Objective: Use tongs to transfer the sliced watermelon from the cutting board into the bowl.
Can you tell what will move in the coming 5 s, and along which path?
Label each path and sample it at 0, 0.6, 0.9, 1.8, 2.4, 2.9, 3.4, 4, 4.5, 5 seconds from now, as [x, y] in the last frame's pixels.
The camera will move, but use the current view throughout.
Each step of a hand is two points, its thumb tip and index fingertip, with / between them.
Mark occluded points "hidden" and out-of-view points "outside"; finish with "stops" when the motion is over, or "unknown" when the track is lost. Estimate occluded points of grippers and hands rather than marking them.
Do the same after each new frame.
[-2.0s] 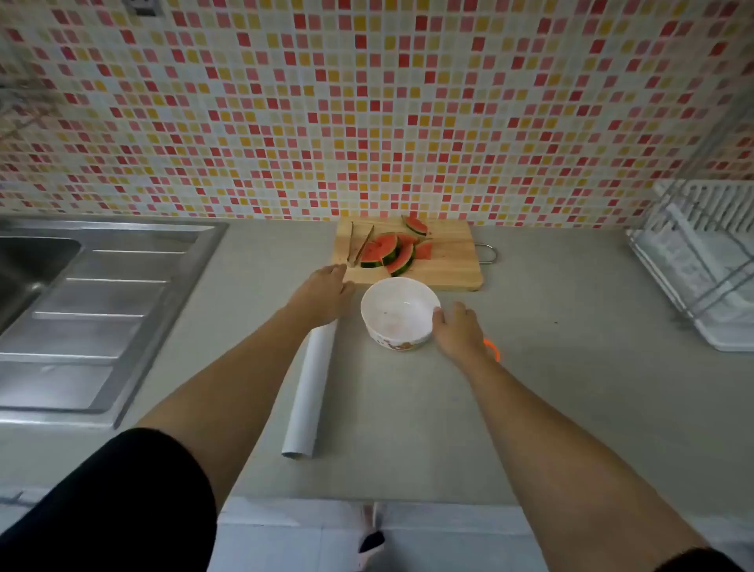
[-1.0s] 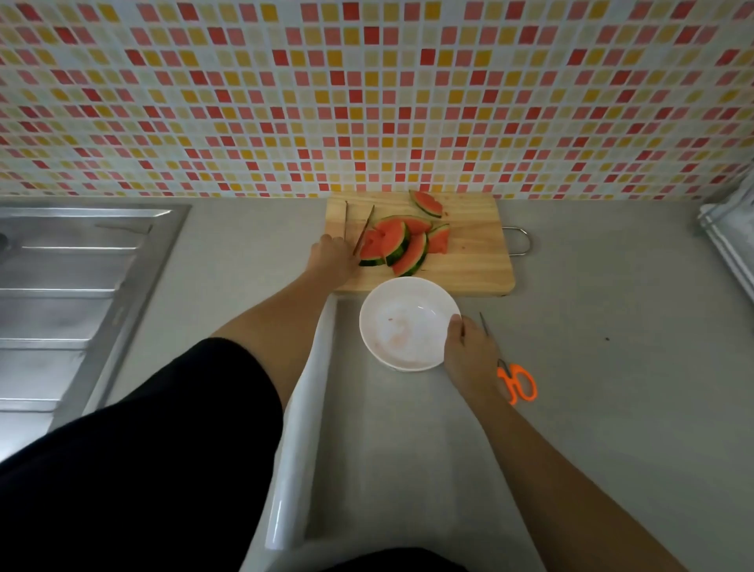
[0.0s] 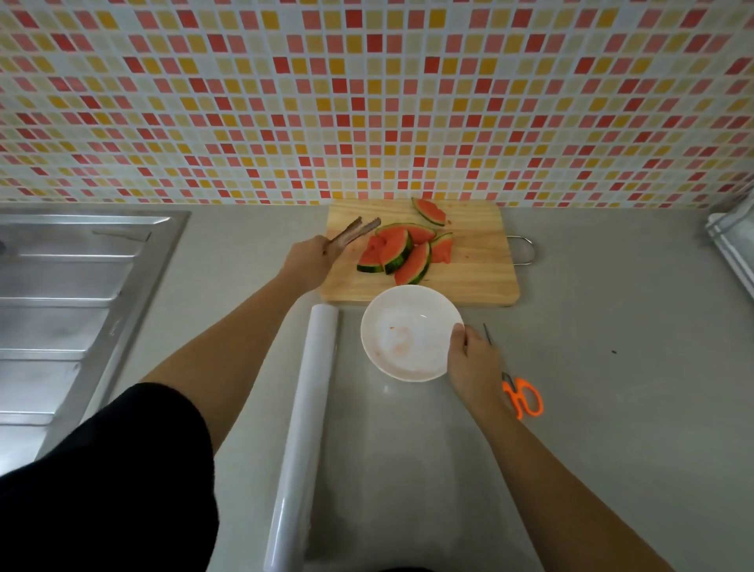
metal tongs: [350, 235] [368, 270] [373, 270] [369, 331] [387, 264] [400, 273] [389, 298] [385, 302] [354, 266] [355, 261]
watermelon slice with notched flesh: [396, 246] [395, 242] [394, 241] [413, 327] [409, 334] stops
watermelon slice with dark rind: [413, 264] [413, 264] [413, 264] [413, 264] [413, 264] [417, 262] [435, 293] [426, 352] stops
wide watermelon slice: [371, 259] [371, 259] [371, 259] [371, 259] [371, 259] [371, 259] [371, 259] [371, 259] [386, 255] [391, 250]
left hand: [343, 240]/[331, 257] [358, 261]/[353, 287] [364, 261]/[363, 285] [356, 315]/[342, 329] [381, 257]/[369, 263] [401, 262]/[378, 267] [381, 297]/[388, 291] [372, 308]/[367, 303] [351, 275]/[335, 272] [345, 268]/[338, 275]
right hand: [462, 325]/[453, 342] [462, 325]/[455, 344] [462, 325]/[454, 343] [466, 323]/[455, 351] stops

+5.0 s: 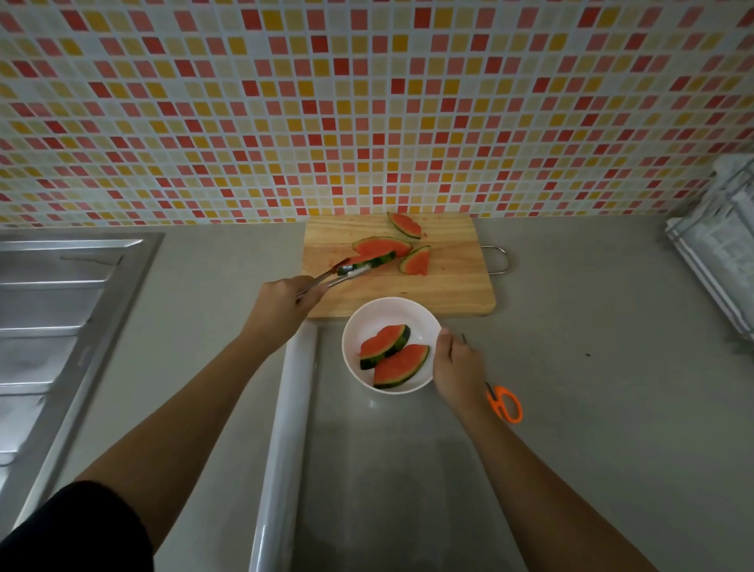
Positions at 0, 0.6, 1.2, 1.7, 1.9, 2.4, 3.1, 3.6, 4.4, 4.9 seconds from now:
metal tongs: [331, 277] [356, 344] [327, 278] [350, 251] [349, 251] [331, 289] [338, 307] [394, 267] [401, 268] [377, 259]
wide watermelon slice: [368, 264] [387, 342] [382, 330] stops
long watermelon slice: [382, 246] [382, 246] [382, 246] [382, 246] [384, 245] [379, 263] [393, 360] stops
small watermelon wedge: [416, 261] [416, 261] [416, 261] [416, 261] [416, 261] [416, 261] [416, 261] [416, 261] [412, 264] [387, 254]
left hand: [321, 284]/[314, 292] [341, 350]/[350, 345] [316, 284]/[309, 285] [339, 256]/[333, 245] [341, 261]/[333, 246] [315, 300]/[315, 292] [330, 311]/[327, 291] [390, 271]/[372, 266] [396, 270]/[376, 290] [367, 258]/[355, 280]

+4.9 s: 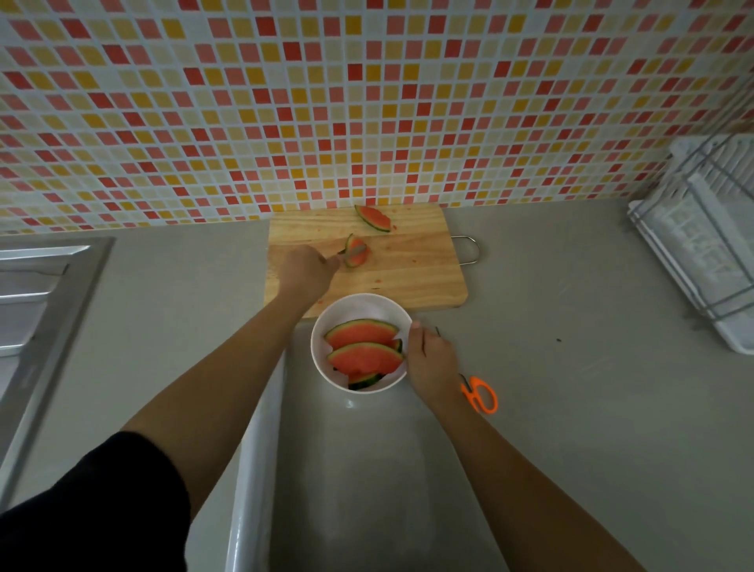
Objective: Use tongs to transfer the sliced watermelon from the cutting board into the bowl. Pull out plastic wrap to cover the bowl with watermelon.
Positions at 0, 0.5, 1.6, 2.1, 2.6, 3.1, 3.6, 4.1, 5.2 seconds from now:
metal tongs: [345, 256] [345, 336] [355, 234] [278, 239] [286, 266] [306, 257] [298, 316] [299, 317] [299, 238]
small watermelon wedge: [356, 250] [374, 316] [381, 329] stops
short watermelon slice: [373, 218] [373, 218] [358, 225] [330, 251] [330, 251] [332, 243] [359, 306] [357, 382] [357, 382]
left hand: [335, 255]/[323, 278] [333, 347]/[336, 329] [344, 241]/[333, 234] [261, 245]/[262, 247] [274, 275]/[274, 258] [292, 261]/[295, 272] [287, 311]/[296, 337] [284, 302]/[271, 336] [303, 248]/[287, 257]

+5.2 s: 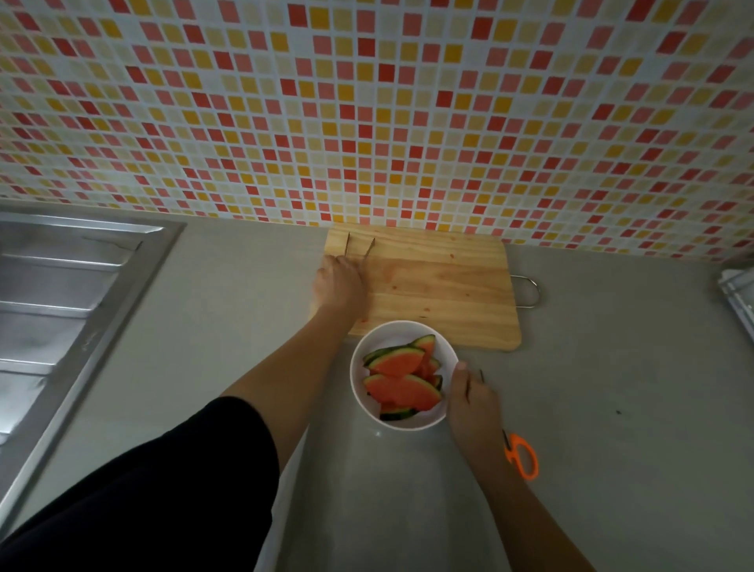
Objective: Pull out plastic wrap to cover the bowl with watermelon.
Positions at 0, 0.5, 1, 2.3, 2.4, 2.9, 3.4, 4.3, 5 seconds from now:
metal tongs: [356, 254] [356, 263] [351, 297] stops
white bowl: [405, 375] [405, 376] [400, 432] stops
roll of plastic wrap: [289, 484] [289, 484] [289, 484] [277, 449] [279, 433] [313, 362] [343, 343] [383, 386] [392, 410]
left hand: [356, 263]/[339, 268] [357, 280]/[347, 300] [348, 394]/[355, 416] [265, 396]/[284, 398] [263, 373]/[282, 376] [295, 320]/[311, 317] [325, 302]/[347, 298] [373, 329]/[389, 325] [378, 349]/[392, 335]
right hand: [456, 367]/[449, 394] [464, 365]/[456, 396] [462, 413]/[451, 450] [452, 425]/[450, 400] [407, 443]/[398, 423] [367, 481]/[377, 458] [397, 464]/[396, 476] [400, 419]/[396, 420] [416, 416]/[412, 410]

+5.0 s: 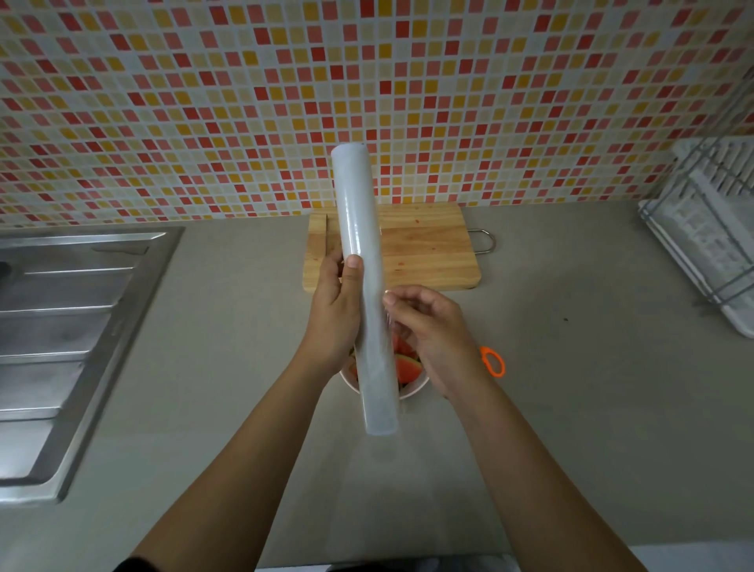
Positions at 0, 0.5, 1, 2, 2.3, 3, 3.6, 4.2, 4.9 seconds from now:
roll of plastic wrap: [368, 288] [369, 309] [369, 327] [358, 335] [358, 325] [356, 344] [355, 357] [352, 350] [351, 351]
left hand: [353, 255]/[364, 251] [355, 273]/[361, 264] [361, 295]/[367, 280] [358, 303]/[357, 287] [357, 296]/[353, 281] [364, 294]/[363, 308] [362, 305]/[366, 310] [361, 301]/[362, 304] [352, 310]/[355, 304]
right hand: [386, 295]/[384, 295] [388, 287]/[387, 288] [395, 250]/[389, 252] [391, 219]/[385, 206] [387, 298]/[370, 297] [425, 292]/[402, 295] [397, 257]/[393, 268] [416, 243]/[401, 257] [390, 317]/[372, 324]

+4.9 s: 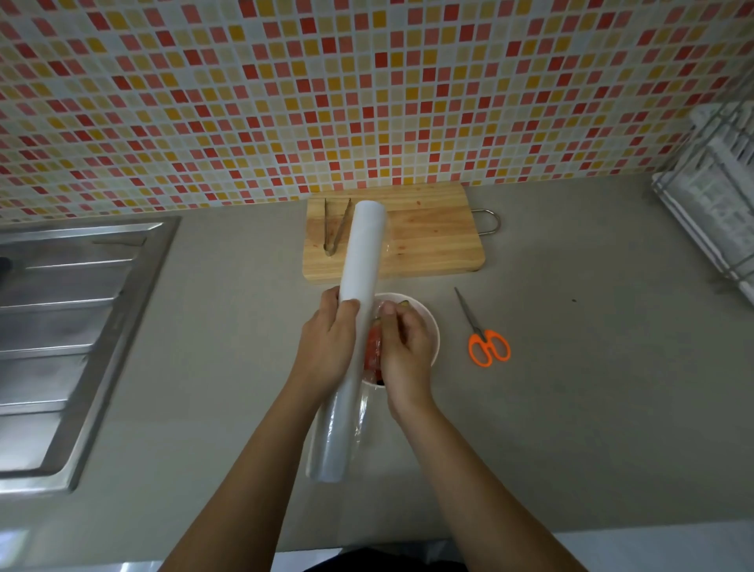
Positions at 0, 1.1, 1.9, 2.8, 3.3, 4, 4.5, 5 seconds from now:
roll of plastic wrap: [350, 339] [354, 325] [339, 328] [364, 332] [348, 330] [342, 318] [347, 311] [363, 328]
left hand: [350, 296]/[354, 290] [367, 296]/[351, 312] [351, 300]/[339, 307] [378, 310]/[365, 307] [362, 304]/[348, 306] [357, 292]/[335, 297] [353, 296]/[348, 295] [381, 303]/[355, 312]
right hand: [390, 302]/[372, 310] [422, 290]/[409, 301] [381, 231]/[373, 247] [411, 241]/[424, 225] [465, 210]/[478, 209] [383, 301]/[365, 311] [381, 285]/[372, 313] [419, 297]/[410, 306]

